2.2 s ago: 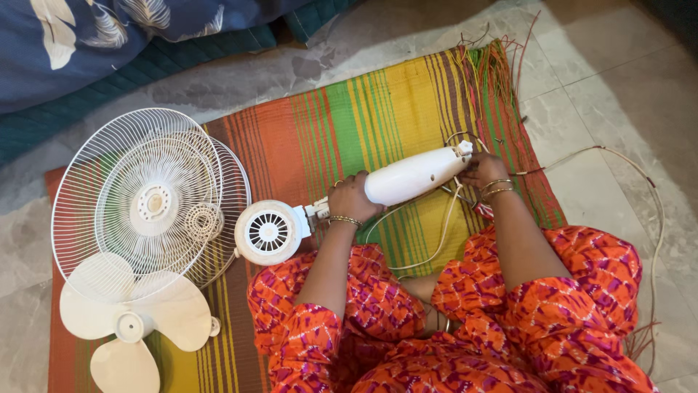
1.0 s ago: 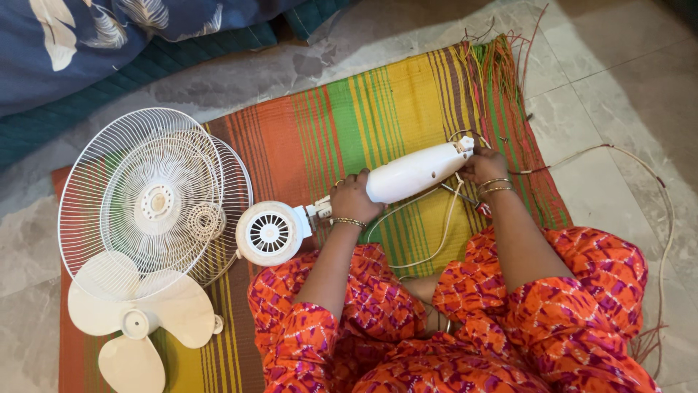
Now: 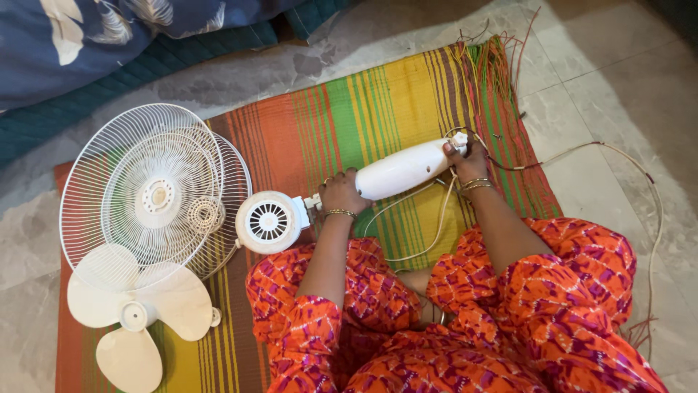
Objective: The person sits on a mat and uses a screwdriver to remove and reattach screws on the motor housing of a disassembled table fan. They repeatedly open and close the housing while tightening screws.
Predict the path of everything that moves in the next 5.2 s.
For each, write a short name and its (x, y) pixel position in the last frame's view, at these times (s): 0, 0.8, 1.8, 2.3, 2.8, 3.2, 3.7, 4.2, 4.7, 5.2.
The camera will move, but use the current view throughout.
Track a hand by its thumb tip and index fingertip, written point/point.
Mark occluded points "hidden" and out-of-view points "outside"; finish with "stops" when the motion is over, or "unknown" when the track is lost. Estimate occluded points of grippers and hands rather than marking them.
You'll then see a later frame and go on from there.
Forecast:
screwdriver with red, white and black handle: (472, 206) (472, 206) (472, 206) (472, 206) (472, 206) (482, 205) (519, 212) (490, 148) (481, 152) (454, 157)
left hand: (375, 207)/(354, 174) (362, 202)/(354, 169) (360, 210)/(349, 180) (363, 209)/(352, 182) (363, 209)/(354, 174) (364, 211)/(352, 179) (366, 206)/(352, 177) (367, 207)/(353, 171) (415, 194)/(396, 156) (413, 192)/(392, 160)
right hand: (447, 145)/(459, 137) (394, 208)/(382, 165) (398, 209)/(382, 170) (463, 207)/(474, 199) (487, 224)/(479, 193) (479, 197)/(500, 191) (539, 218)/(533, 198) (495, 126)/(518, 103) (483, 137)/(515, 110) (453, 148)/(482, 111)

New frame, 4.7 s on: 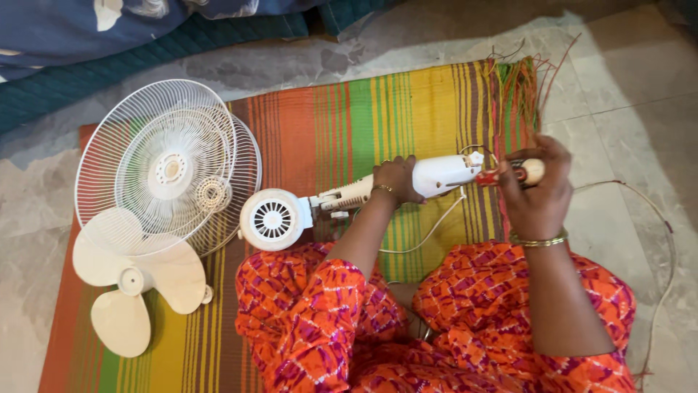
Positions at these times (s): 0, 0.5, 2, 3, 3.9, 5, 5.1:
screwdriver with red, white and black handle: (497, 176) (466, 177) (443, 160) (443, 157) (443, 161) (532, 194) (529, 192)
right hand: (502, 160)/(541, 139) (470, 167)/(506, 134) (454, 167)/(451, 133) (440, 154)/(474, 132) (434, 166)/(448, 118) (528, 174)/(542, 154) (522, 168)/(549, 155)

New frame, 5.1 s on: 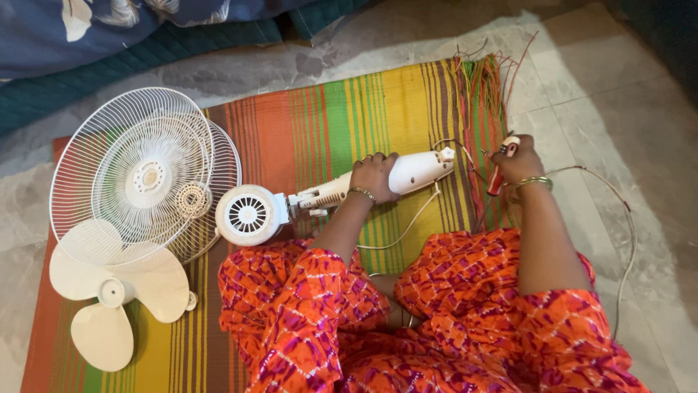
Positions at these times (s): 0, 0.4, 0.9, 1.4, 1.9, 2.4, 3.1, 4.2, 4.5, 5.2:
white fan motor and stand housing: (349, 186) (335, 181) (339, 184) (336, 190) (311, 199) (317, 201) (317, 196) (305, 180) (282, 175) (276, 174)
screwdriver with red, white and black handle: (498, 177) (452, 187) stops
left hand: (399, 201)/(394, 157) (391, 194)/(384, 148) (372, 194)/(369, 142) (363, 203)/(364, 149) (337, 196)/(332, 135) (356, 211)/(358, 151) (361, 210)/(359, 150) (357, 186)/(346, 136) (344, 174)/(324, 122) (331, 177)/(312, 125)
right hand: (492, 156)/(516, 142) (455, 186)/(469, 163) (391, 182)/(402, 155) (397, 184)/(402, 160) (394, 195)/(394, 178) (394, 192)/(396, 166) (392, 190)/(397, 159) (389, 173)/(401, 154) (407, 174)/(422, 155) (358, 170)/(352, 169)

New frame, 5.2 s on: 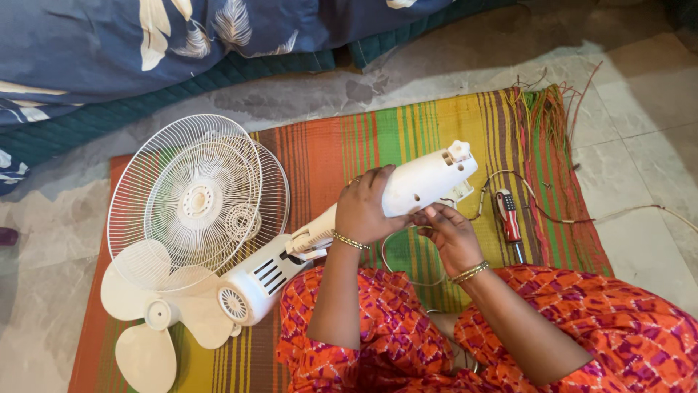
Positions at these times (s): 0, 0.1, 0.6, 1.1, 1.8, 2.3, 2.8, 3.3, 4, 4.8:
white fan motor and stand housing: (349, 213) (348, 213) (352, 220) (336, 234) (354, 224) (372, 222) (381, 218) (391, 215) (406, 223) (439, 263)
left hand: (407, 218)/(391, 167) (411, 217)/(391, 169) (413, 225)/(395, 176) (240, 320)/(182, 349) (244, 305)/(276, 284) (264, 289)/(279, 275) (267, 263)/(282, 254) (260, 251)/(282, 239) (270, 294)/(259, 254) outside/(366, 386)
right hand: (432, 211)/(425, 209) (430, 212)/(427, 213) (425, 201)/(424, 207) (399, 199)/(406, 209) (425, 188)/(427, 199) (449, 175)/(445, 203) (470, 175)/(457, 203) (458, 168)/(443, 188) (528, 184)/(504, 151) (476, 215)/(461, 207)

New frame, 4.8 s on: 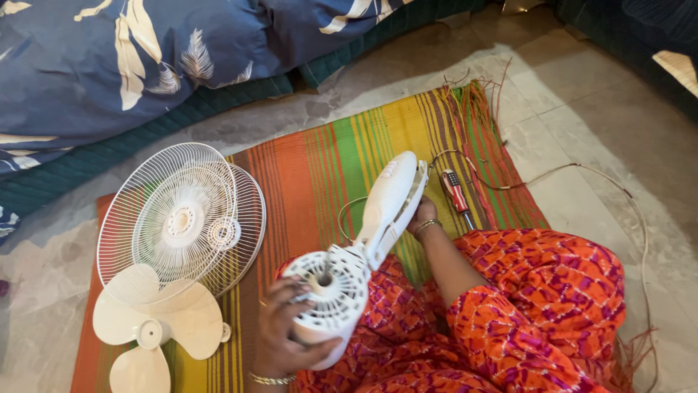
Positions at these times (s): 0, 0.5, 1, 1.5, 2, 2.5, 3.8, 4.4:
white fan motor and stand housing: (380, 224) (369, 219) (363, 217) (355, 225) (359, 223) (377, 236) (376, 245) (375, 203)
left hand: (338, 339)/(310, 302) (318, 317)/(285, 287) (311, 309)/(278, 278) (305, 302)/(274, 273) (304, 304)/(271, 275) (328, 338)/(299, 311) (238, 230)/(260, 226) (255, 161)/(268, 153)
right hand: (416, 191)/(403, 187) (469, 163)/(471, 159) (451, 168)/(457, 160) (403, 276)/(401, 272) (492, 177)/(500, 171) (427, 153)/(419, 158) (439, 236)/(446, 236) (430, 229)/(438, 224)

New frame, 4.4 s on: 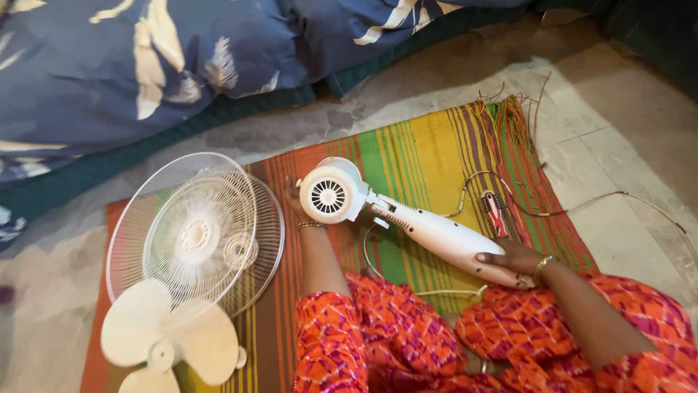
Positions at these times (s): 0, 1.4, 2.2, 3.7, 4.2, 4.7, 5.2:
white fan motor and stand housing: (414, 224) (399, 218) (395, 220) (384, 214) (382, 214) (383, 217) (385, 220)
left hand: (285, 173)/(298, 164) (300, 207)/(291, 202) (439, 229)/(424, 226) (412, 216)/(411, 214) (389, 217)/(402, 211) (377, 220)/(390, 208) (385, 220)/(398, 211)
right hand: (477, 256)/(481, 247) (447, 253)/(469, 249) (463, 278)/(477, 245) (465, 281)/(471, 224) (461, 271)/(468, 223) (459, 278)/(467, 229) (422, 264)/(428, 213)

